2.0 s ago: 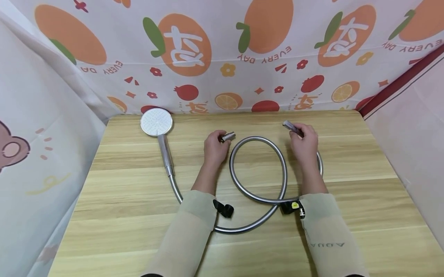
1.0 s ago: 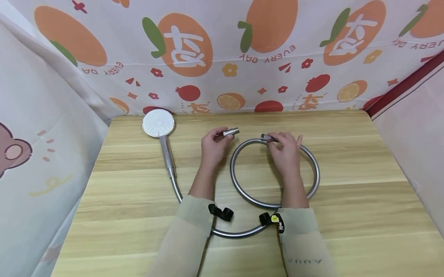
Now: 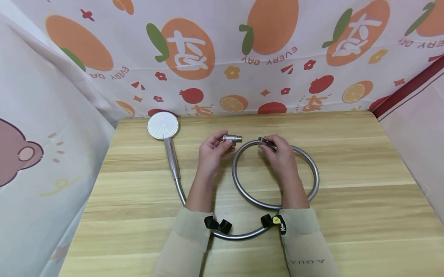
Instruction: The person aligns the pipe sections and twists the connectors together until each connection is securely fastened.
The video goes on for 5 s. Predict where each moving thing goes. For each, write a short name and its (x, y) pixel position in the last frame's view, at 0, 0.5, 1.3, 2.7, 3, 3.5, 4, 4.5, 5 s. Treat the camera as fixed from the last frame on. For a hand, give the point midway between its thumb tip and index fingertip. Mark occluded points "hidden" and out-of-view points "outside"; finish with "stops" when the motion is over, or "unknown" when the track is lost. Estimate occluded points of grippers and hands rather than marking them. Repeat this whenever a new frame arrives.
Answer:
right hand: (250, 143) (238, 144) (239, 144) (236, 147) (236, 147) (236, 147) (236, 146) (237, 148) (237, 151)

